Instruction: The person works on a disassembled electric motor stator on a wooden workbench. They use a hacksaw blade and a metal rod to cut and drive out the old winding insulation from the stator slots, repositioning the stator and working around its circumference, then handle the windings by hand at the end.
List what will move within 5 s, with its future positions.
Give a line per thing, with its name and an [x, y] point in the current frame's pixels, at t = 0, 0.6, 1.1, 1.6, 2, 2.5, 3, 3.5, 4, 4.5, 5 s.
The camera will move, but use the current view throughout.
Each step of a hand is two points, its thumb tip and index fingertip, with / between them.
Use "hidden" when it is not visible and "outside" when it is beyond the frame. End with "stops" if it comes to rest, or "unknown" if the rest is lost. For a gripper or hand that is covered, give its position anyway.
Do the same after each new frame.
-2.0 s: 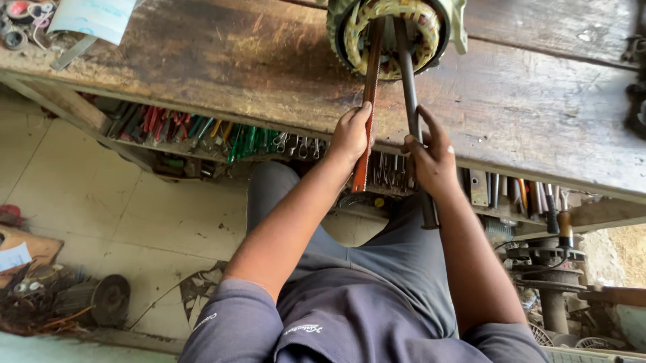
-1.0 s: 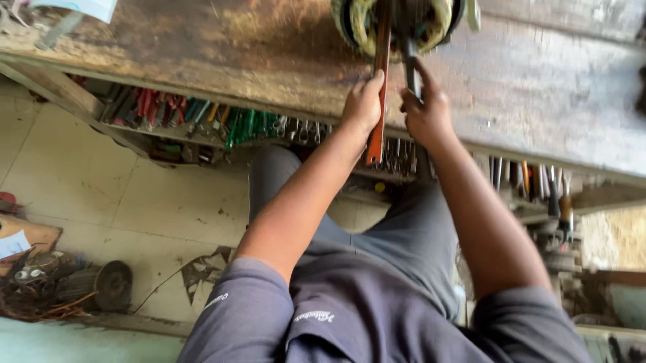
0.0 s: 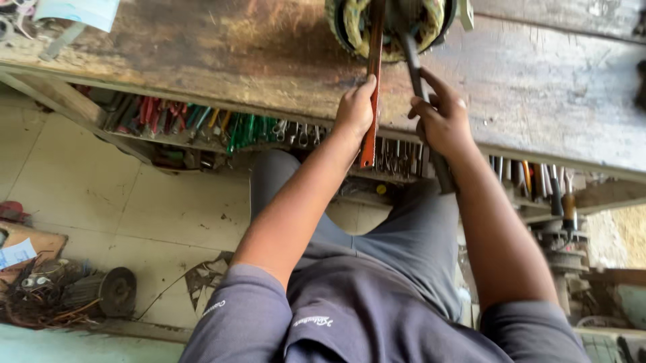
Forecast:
orange hacksaw blade: [373, 81] [371, 82] [380, 90] [373, 86] [372, 88] [370, 90] [359, 82] [357, 84] [356, 85] [362, 85] [363, 85]
dark metal rod: [421, 96] [412, 98] [414, 116] [413, 104] [404, 88] [407, 108] [402, 111] [391, 110] stops
left hand: [372, 74]/[379, 100] [369, 83]/[375, 102] [381, 85]/[389, 100] [373, 86]/[381, 101] [370, 86]/[379, 93] [369, 90]/[376, 97] [361, 76]/[367, 93] [360, 76]/[366, 94] [354, 79]/[361, 97] [361, 79]/[368, 96] [362, 80]/[367, 99]
right hand: [411, 106]/[417, 77] [406, 121]/[419, 87] [411, 144]/[422, 110] [406, 123]/[421, 92] [397, 97]/[408, 67] [403, 124]/[414, 92] [397, 131]/[409, 95] [387, 134]/[399, 99] [387, 134]/[403, 102] stops

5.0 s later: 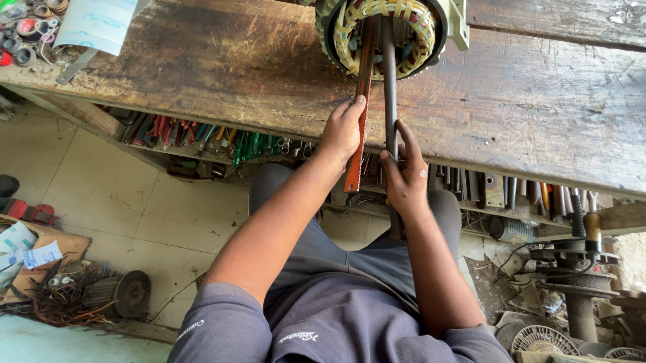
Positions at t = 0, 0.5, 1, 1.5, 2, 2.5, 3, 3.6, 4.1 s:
right hand: [385, 153]/[401, 121] [383, 152]/[400, 121] [382, 152]/[397, 120] [384, 151]/[398, 121] [383, 150]/[398, 120] [384, 149]/[399, 118] [383, 149]/[398, 118] [387, 151]/[398, 120] [395, 141]/[411, 109]

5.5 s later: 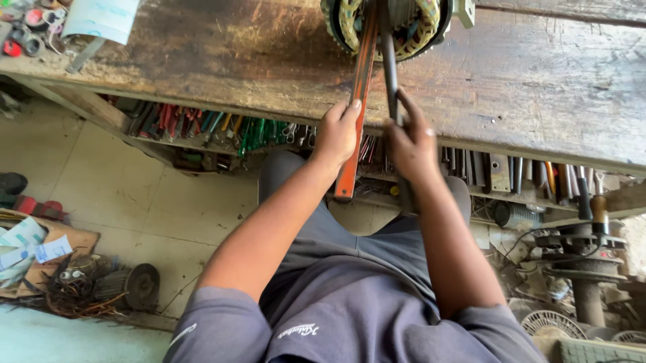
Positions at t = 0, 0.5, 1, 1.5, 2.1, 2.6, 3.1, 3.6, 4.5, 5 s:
orange hacksaw blade: [358, 101] [354, 102] [367, 76] [363, 94] [350, 86] [350, 86] [348, 87] [347, 88] [356, 90] [352, 87]
dark metal rod: [394, 105] [396, 111] [397, 98] [408, 123] [388, 116] [389, 116] [381, 113] [389, 109] stops
left hand: [356, 102]/[364, 112] [352, 103]/[357, 120] [366, 72]/[371, 89] [361, 96]/[363, 114] [350, 79]/[359, 91] [349, 78]/[358, 92] [346, 83]/[355, 94] [344, 83]/[349, 97] [352, 92]/[358, 109] [350, 82]/[354, 99]
right hand: [387, 124]/[398, 91] [390, 124]/[409, 92] [388, 106]/[402, 77] [402, 146]/[416, 114] [384, 143]/[398, 109] [383, 143]/[397, 111] [376, 141]/[391, 107] [379, 134]/[398, 103] stops

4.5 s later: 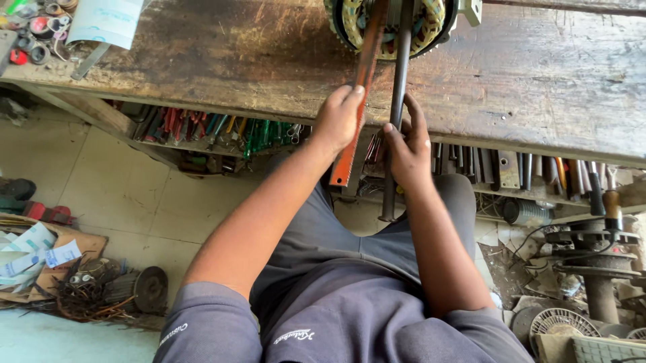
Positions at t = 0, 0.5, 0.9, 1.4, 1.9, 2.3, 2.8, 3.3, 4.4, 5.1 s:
orange hacksaw blade: [361, 89] [357, 86] [357, 86] [360, 74] [365, 96] [383, 92] [406, 81] stops
dark metal rod: [397, 109] [397, 112] [396, 111] [398, 91] [415, 121] [435, 141] [449, 116] [446, 110] [455, 97] [458, 92]
left hand: [357, 91]/[364, 108] [356, 81]/[360, 98] [354, 81]/[357, 102] [359, 67]/[365, 85] [362, 97]/[367, 114] [380, 97]/[385, 118] [405, 77]/[414, 103] [402, 83]/[412, 103] [407, 84]/[417, 103] [406, 81]/[415, 110]
right hand: [389, 130]/[408, 98] [389, 131]/[408, 98] [387, 127]/[406, 93] [390, 102]/[408, 67] [412, 144]/[423, 112] [430, 172]/[447, 131] [446, 144]/[460, 106] [441, 141]/[459, 101] [446, 112]/[457, 66] [452, 116]/[458, 78]

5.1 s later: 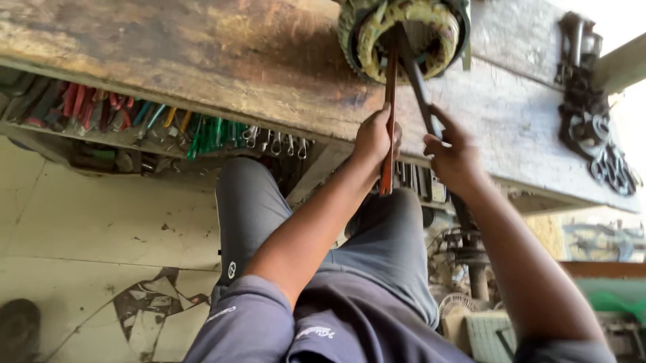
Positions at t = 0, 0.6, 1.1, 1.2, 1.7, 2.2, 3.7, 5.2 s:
dark metal rod: [431, 123] [449, 117] [443, 114] [455, 113] [455, 109] [436, 132] [444, 126] [446, 106]
left hand: [385, 104]/[393, 132] [391, 101]/[400, 119] [390, 102]/[399, 121] [392, 99]/[401, 123] [392, 102]/[402, 125] [388, 115]/[398, 132] [393, 107]/[404, 119] [393, 95]/[398, 112]
right hand: [425, 143]/[431, 111] [439, 124]/[444, 89] [438, 123]/[444, 87] [445, 110]/[451, 77] [444, 118]/[447, 86] [437, 142]/[441, 104] [445, 147]/[452, 113] [443, 109]/[448, 80]

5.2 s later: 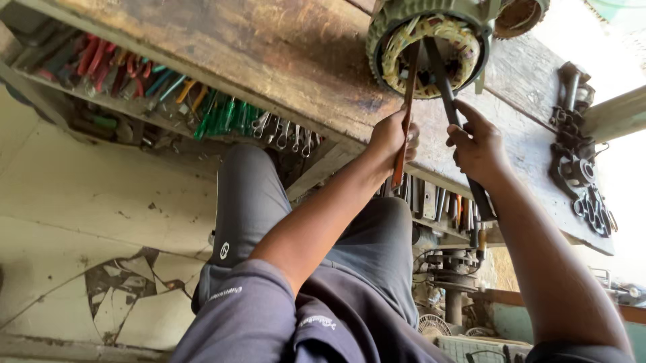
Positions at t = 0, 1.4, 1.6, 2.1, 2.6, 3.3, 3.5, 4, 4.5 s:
orange hacksaw blade: [408, 111] [458, 139] [465, 135] [500, 116] stops
dark metal rod: [455, 127] [514, 165] [509, 154] [505, 145] [522, 147] stops
pale green motor stator: [431, 37] [431, 37] [431, 37] [431, 37] [430, 19] [460, 50] [454, 50] [445, 54] [425, 64]
left hand: [406, 110]/[409, 126] [462, 144]/[444, 147] [475, 140]/[453, 134] [348, 77]/[344, 73] outside outside outside outside/[406, 19] outside/[395, 2]
right hand: [452, 130]/[459, 104] [500, 176]/[519, 161] [496, 161]/[514, 142] [491, 157]/[503, 141] [455, 50]/[483, 21] [469, 95]/[480, 76] [480, 95]/[477, 79] [476, 103]/[472, 88] [458, 86]/[447, 69]

